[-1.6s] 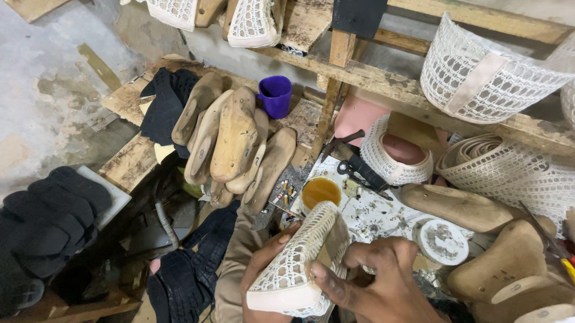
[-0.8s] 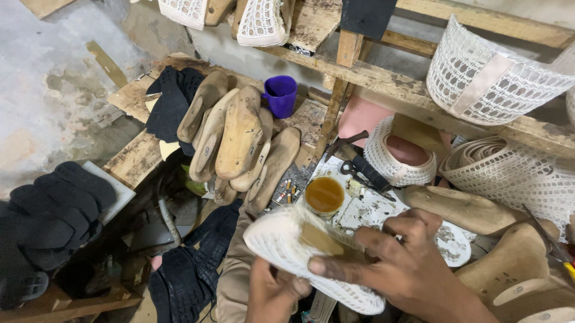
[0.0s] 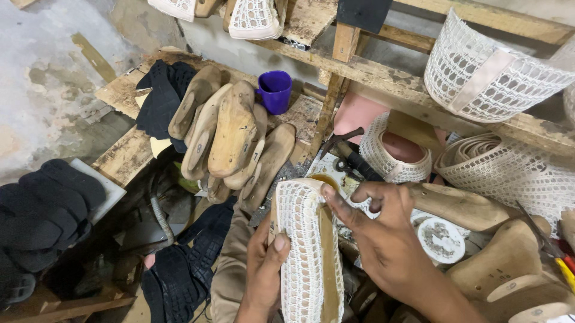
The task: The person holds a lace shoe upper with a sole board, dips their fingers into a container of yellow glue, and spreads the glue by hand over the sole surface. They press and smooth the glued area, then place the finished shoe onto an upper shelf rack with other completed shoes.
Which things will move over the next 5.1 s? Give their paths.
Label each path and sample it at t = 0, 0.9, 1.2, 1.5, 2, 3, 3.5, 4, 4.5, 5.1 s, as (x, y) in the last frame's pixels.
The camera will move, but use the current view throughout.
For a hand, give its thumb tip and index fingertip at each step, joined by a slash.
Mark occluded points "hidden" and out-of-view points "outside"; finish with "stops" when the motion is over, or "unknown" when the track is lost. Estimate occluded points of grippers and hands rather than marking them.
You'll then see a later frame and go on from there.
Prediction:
white lace shoe on wooden last: (307, 251) (296, 258) (290, 261) (296, 261) (277, 251) (298, 247) (292, 245) (296, 247) stops
left hand: (284, 237)/(296, 206) (269, 228)/(304, 229) (264, 234)/(300, 228) (270, 234)/(302, 228) (241, 238)/(269, 219) (278, 242)/(269, 211) (274, 243)/(262, 208) (276, 243)/(263, 207) (284, 245)/(268, 208) (284, 246)/(261, 204)
right hand: (357, 227)/(327, 196) (361, 239)/(312, 228) (366, 229)/(327, 205) (356, 238)/(318, 218) (340, 212)/(326, 182) (339, 235)/(323, 190) (339, 253)/(312, 224) (349, 235)/(318, 215) (360, 235)/(334, 204) (353, 266)/(327, 240)

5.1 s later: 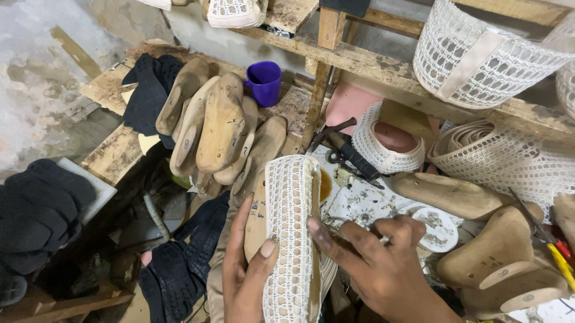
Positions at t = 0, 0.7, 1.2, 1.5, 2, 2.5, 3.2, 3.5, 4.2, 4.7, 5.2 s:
white lace shoe on wooden last: (288, 239) (295, 246) (287, 248) (278, 247) (266, 244) (275, 241) (291, 233) (297, 230) (286, 226) (289, 226) (281, 225)
left hand: (273, 241)/(251, 199) (264, 242)/(274, 207) (255, 237)/(274, 209) (255, 234)/(287, 229) (236, 236)/(273, 222) (244, 246)/(248, 221) (267, 237)/(259, 199) (279, 237)/(260, 194) (275, 231)/(249, 188) (280, 233)/(251, 189) (274, 231)/(245, 190)
right hand: (344, 258)/(316, 233) (368, 218)/(331, 183) (352, 251)/(305, 241) (346, 233)/(315, 207) (338, 244)/(298, 231) (322, 205)/(329, 196) (337, 247)/(308, 210) (343, 224)/(322, 187) (333, 272)/(309, 247) (348, 260)/(318, 239) (335, 303)/(314, 296)

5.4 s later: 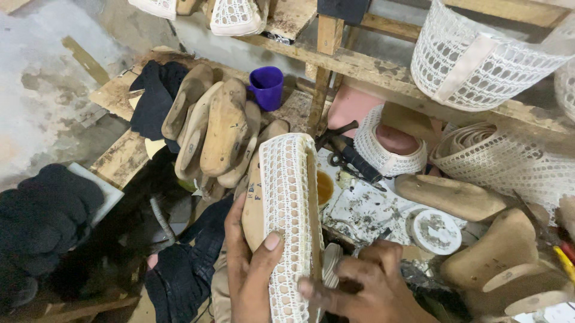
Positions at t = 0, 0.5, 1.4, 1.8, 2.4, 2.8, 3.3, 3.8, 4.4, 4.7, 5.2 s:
white lace shoe on wooden last: (286, 228) (302, 240) (292, 239) (272, 223) (275, 232) (270, 230) (280, 224) (288, 218) (289, 224) (292, 227) (290, 229)
left hand: (276, 235)/(248, 192) (272, 248)/(268, 211) (258, 238)/(283, 215) (286, 238)/(230, 201) (235, 236)/(244, 197) (260, 233)/(230, 205) (266, 228)/(246, 199) (277, 226)/(253, 188) (274, 221)/(251, 188) (272, 217)/(255, 189) (272, 213)/(252, 190)
right hand: (330, 295)/(308, 279) (349, 241)/(316, 225) (351, 245)/(312, 221) (361, 242)/(344, 204) (321, 213)/(322, 181) (329, 207)/(333, 198) (338, 281)/(312, 240) (340, 264)/(313, 239) (339, 263)/(312, 255) (352, 268)/(311, 262) (334, 286)/(309, 292)

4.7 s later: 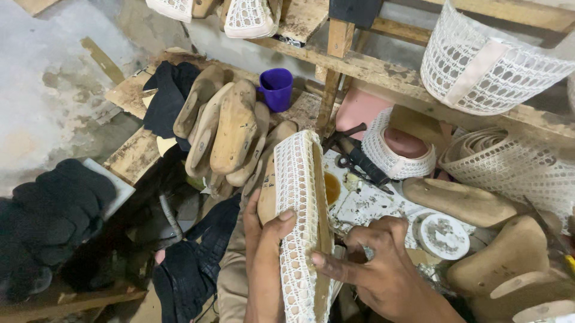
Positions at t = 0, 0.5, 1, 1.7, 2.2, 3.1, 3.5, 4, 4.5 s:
white lace shoe on wooden last: (299, 226) (297, 228) (293, 228) (305, 229) (299, 235) (296, 265) (302, 265) (310, 255) (323, 248)
left hand: (280, 216)/(263, 188) (280, 211)/(260, 189) (277, 209)/(256, 187) (283, 239)/(268, 207) (265, 216)/(296, 206) (300, 281)/(285, 242) (326, 294)/(281, 239) (316, 271)/(297, 248) (340, 290)/(321, 249)
right hand: (358, 269)/(317, 261) (339, 286)/(315, 289) (344, 291)/(312, 292) (353, 265)/(329, 236) (340, 296)/(349, 264) (339, 211)/(337, 172) (334, 204)/(335, 192) (383, 227)/(360, 224) (386, 282)/(380, 251)

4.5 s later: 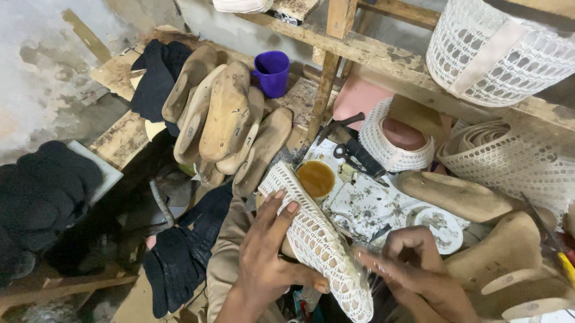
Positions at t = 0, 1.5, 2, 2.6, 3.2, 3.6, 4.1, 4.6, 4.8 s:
white lace shoe on wooden last: (314, 240) (313, 251) (312, 257) (310, 259) (310, 259) (287, 247) (292, 241) (306, 243) (307, 246)
left hand: (330, 283)/(312, 242) (319, 279)/(300, 257) (316, 260)/(312, 259) (307, 259)/(301, 262) (322, 273)/(310, 245) (313, 275)/(280, 224) (305, 273)/(267, 208) (322, 286)/(292, 215) (323, 290)/(292, 216)
right hand: (377, 276)/(373, 245) (354, 278)/(341, 282) (355, 275)/(345, 297) (342, 275)/(351, 288) (359, 275)/(336, 282) (357, 255)/(321, 254) (323, 198)/(328, 186) (338, 256)/(311, 222) (331, 257)/(305, 222)

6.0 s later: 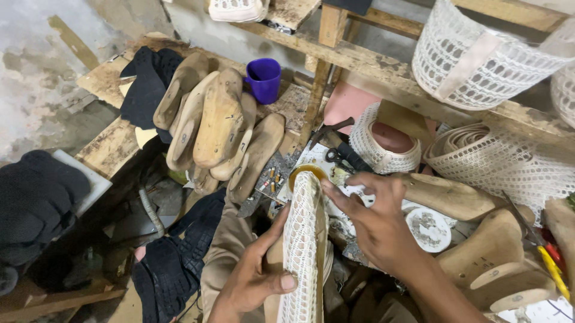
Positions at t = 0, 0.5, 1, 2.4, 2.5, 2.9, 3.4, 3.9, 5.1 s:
white lace shoe on wooden last: (301, 251) (302, 252) (299, 253) (290, 256) (287, 252) (282, 249) (291, 250) (303, 223) outside
left hand: (292, 280)/(289, 210) (284, 274)/(294, 209) (275, 268)/(294, 216) (253, 253)/(289, 240) (251, 247)/(288, 240) (245, 240)/(290, 229) (251, 235)/(297, 227) (279, 245)/(297, 220) outside
right hand: (356, 211)/(323, 192) (350, 222)/(318, 212) (338, 245)/(306, 240) (360, 250)/(311, 220) (350, 259)/(300, 238) (326, 274)/(302, 255) (358, 244)/(364, 199) (346, 251)/(383, 199) (391, 253)/(414, 218)

